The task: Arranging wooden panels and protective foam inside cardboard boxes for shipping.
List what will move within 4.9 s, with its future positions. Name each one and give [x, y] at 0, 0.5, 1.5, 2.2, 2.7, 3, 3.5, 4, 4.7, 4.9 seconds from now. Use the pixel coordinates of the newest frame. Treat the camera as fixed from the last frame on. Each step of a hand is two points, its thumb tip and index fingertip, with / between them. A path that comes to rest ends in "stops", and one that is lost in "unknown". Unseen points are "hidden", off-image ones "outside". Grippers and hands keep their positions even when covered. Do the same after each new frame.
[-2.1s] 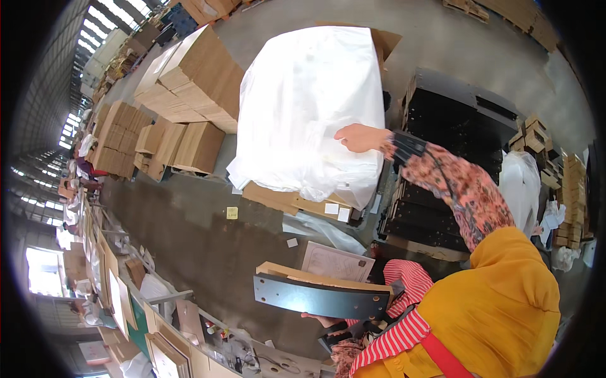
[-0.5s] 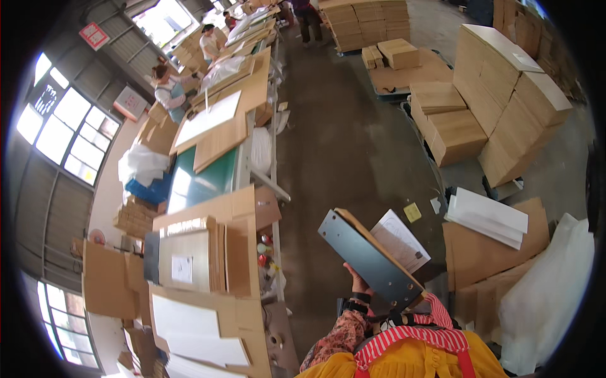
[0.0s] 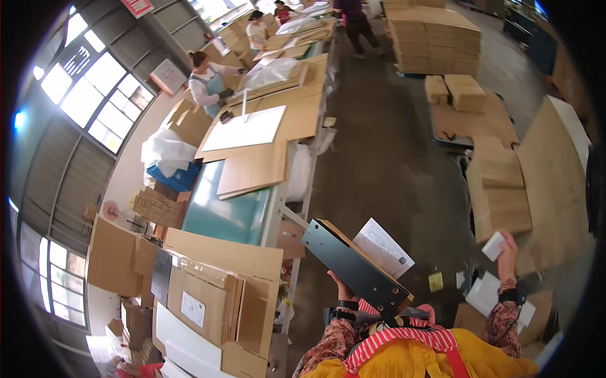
bundle of black drilled panels: [354, 268] [316, 155] [275, 108] [265, 91] [237, 115] stops
long narrow cardboard box: [365, 257] [318, 141] hidden [273, 108] [277, 120] [267, 111] [275, 111] [278, 118] stops
printed instruction sheet: [383, 249] [341, 153] [290, 108] [287, 120] [291, 125] [281, 118] [294, 111] [300, 119] [289, 111] [282, 106]
small white foam block: [494, 246] [439, 196] [290, 103] [291, 107] [292, 111] [292, 111] [292, 111] hidden hidden hidden
light wooden panel: [253, 169] [253, 169] [253, 169] [253, 169] [253, 169] [253, 169] [253, 169] [253, 169] [238, 188] [240, 188]
left hand: [327, 270]/[352, 258] [300, 176]/[318, 167] [272, 123]/[281, 122] [283, 130]/[287, 128] [292, 135]/[295, 138] [282, 127]/[284, 127] [281, 121]/[285, 130] [289, 126]/[287, 137] [280, 187]/[265, 204] [277, 186]/[266, 204]
right hand: [504, 248]/[502, 235] [442, 185]/[441, 182] [282, 101]/[282, 104] [271, 98]/[273, 104] [240, 122]/[242, 126] [241, 119]/[240, 119] [295, 102]/[292, 104] [302, 110]/[297, 112] [299, 103]/[294, 105] [287, 107]/[284, 109]

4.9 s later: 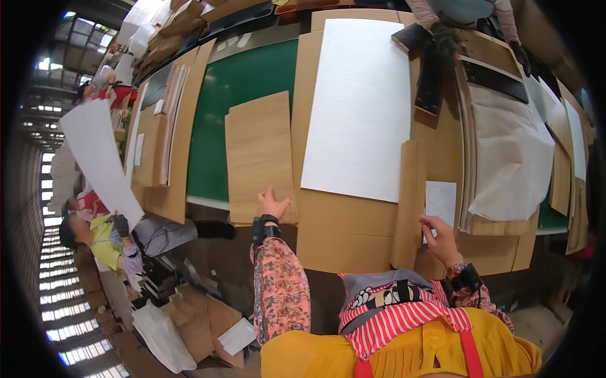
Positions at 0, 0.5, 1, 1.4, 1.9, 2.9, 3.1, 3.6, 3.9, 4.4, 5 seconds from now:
light wooden panel: [260, 156] [266, 161] [275, 178] [358, 228] [476, 173] [493, 171] [501, 173] [502, 171] [501, 170] [491, 176] [491, 176]
light wooden panel: hidden hidden [258, 165] [258, 165] [258, 165] [258, 165] [258, 165] [258, 165] [258, 165] [258, 165] [246, 159]
thin white foam wrap sheet: [509, 156] [509, 156] [509, 156] [509, 156] [509, 156] [509, 156] [509, 156] [509, 156] [509, 156] [509, 156] [505, 104]
left hand: [291, 200]/[265, 188] [264, 216]/[237, 218] [265, 228]/[277, 233] [345, 294]/[343, 292] [436, 228]/[426, 234] [446, 212]/[437, 203] [448, 236]/[443, 224] [454, 231]/[452, 220] [452, 231]/[449, 222] [354, 220]/[354, 219] [247, 207]/[253, 204]
right hand: [429, 226]/[427, 218] [409, 234]/[406, 229] [385, 198]/[381, 192] [405, 217]/[384, 210] [505, 188]/[502, 186] [519, 188]/[522, 184] [516, 213]/[516, 207] [513, 211]/[514, 203] [509, 212]/[511, 205] [518, 224]/[520, 216] [505, 178]/[509, 164]

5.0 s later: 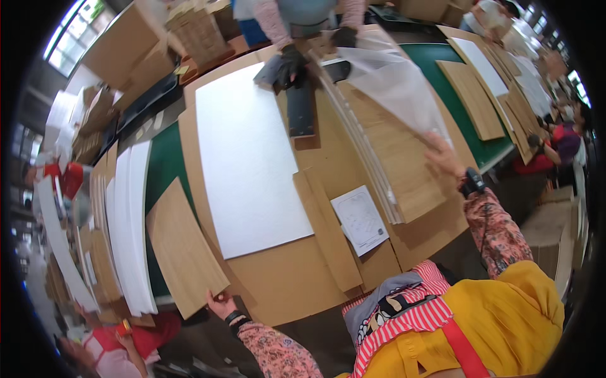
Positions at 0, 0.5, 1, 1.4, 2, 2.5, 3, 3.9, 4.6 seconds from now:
long narrow cardboard box: [327, 230] [327, 230] [327, 230] [327, 230] [327, 230] [327, 230] [327, 230] [351, 226] [439, 139]
light wooden panel: [185, 248] [286, 281] [394, 217] [408, 157] [394, 146] [399, 142] stops
thin white foam wrap sheet: [398, 90] [451, 111] [451, 111] [451, 111] [451, 111] [451, 111] [451, 111] [451, 111] hidden
left hand: [206, 291]/[210, 286] [292, 328]/[304, 335] [391, 318]/[380, 305] [398, 242]/[392, 237] [400, 224]/[400, 231] [389, 230]/[378, 223] [392, 228]/[387, 229] [374, 246]/[339, 236] [388, 214]/[362, 215]
right hand: [428, 154]/[426, 140] [364, 224]/[346, 231] [429, 218]/[409, 212] [443, 154]/[436, 150] [434, 152]/[434, 144] [452, 198]/[450, 173] [451, 195]/[451, 170] [458, 195]/[457, 164] [448, 141]/[439, 130]

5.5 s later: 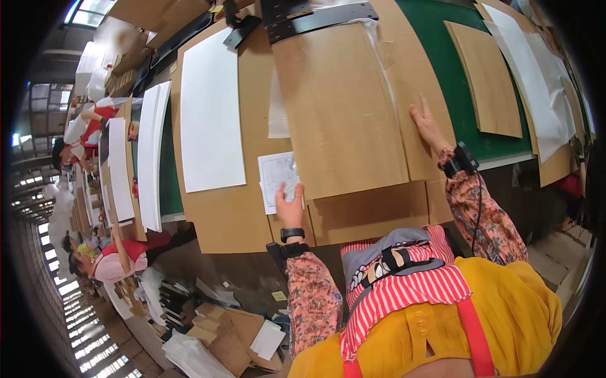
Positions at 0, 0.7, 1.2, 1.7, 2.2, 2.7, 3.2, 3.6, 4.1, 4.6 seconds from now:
printed instruction sheet: [279, 180] [271, 179] [333, 109] [315, 111] stops
small white foam block: hidden hidden [325, 149] [390, 23] [383, 27] [378, 36] [365, 27] [376, 31] stops
left hand: [300, 186]/[281, 183] [265, 195]/[256, 182] [303, 140]/[313, 133] [408, 224]/[402, 225] [370, 39]/[362, 39] [353, 27]/[352, 30] [364, 35]/[360, 34] [435, 235]/[424, 236] [425, 229]/[426, 227] [406, 250]/[406, 247]
right hand: [412, 107]/[419, 97] [294, 183]/[293, 153] [350, 126]/[358, 98] [390, 27]/[399, 21] [385, 32]/[388, 24] [379, 27]/[377, 28] [365, 31]/[369, 27] [398, 34]/[397, 28] [444, 150]/[441, 146] [345, 157]/[335, 134]

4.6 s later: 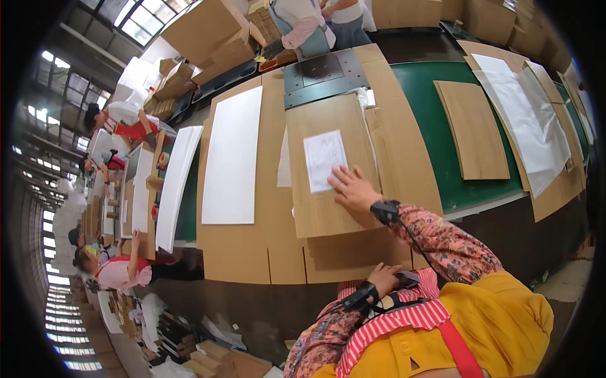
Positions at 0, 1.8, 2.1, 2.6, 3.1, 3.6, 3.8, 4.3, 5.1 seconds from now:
left hand: [391, 286]/[393, 285] [255, 350]/[257, 348] [249, 348]/[253, 348] [208, 344]/[211, 345] [165, 333]/[165, 332] [154, 315]/[156, 315] [137, 310]/[139, 310] [132, 300]/[133, 300] [123, 306]/[124, 306]
right hand: [337, 199]/[330, 180] [311, 250]/[311, 253] [244, 271]/[243, 268] [179, 289]/[180, 290] [159, 280]/[161, 281] [136, 278]/[138, 278] [142, 269]/[142, 268] [132, 260]/[132, 260] [115, 275]/[115, 275]

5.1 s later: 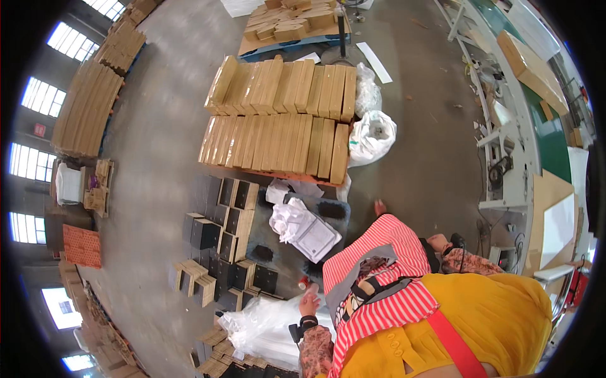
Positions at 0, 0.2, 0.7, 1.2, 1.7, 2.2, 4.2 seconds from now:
long narrow cardboard box: [305, 85] [305, 85] [305, 85] [306, 74] [307, 75] [305, 80] [331, 192]
left hand: [309, 293]/[311, 292] [307, 274]/[310, 273] [360, 256]/[359, 258] [380, 239]/[382, 240] [381, 233]/[383, 233] [384, 231]/[385, 231] [350, 205]/[352, 209]
right hand: [425, 242]/[427, 244] [413, 198]/[412, 200] [322, 113]/[322, 116] [311, 87]/[315, 93] [306, 88]/[311, 89] [308, 87]/[311, 89] [363, 173]/[349, 172]

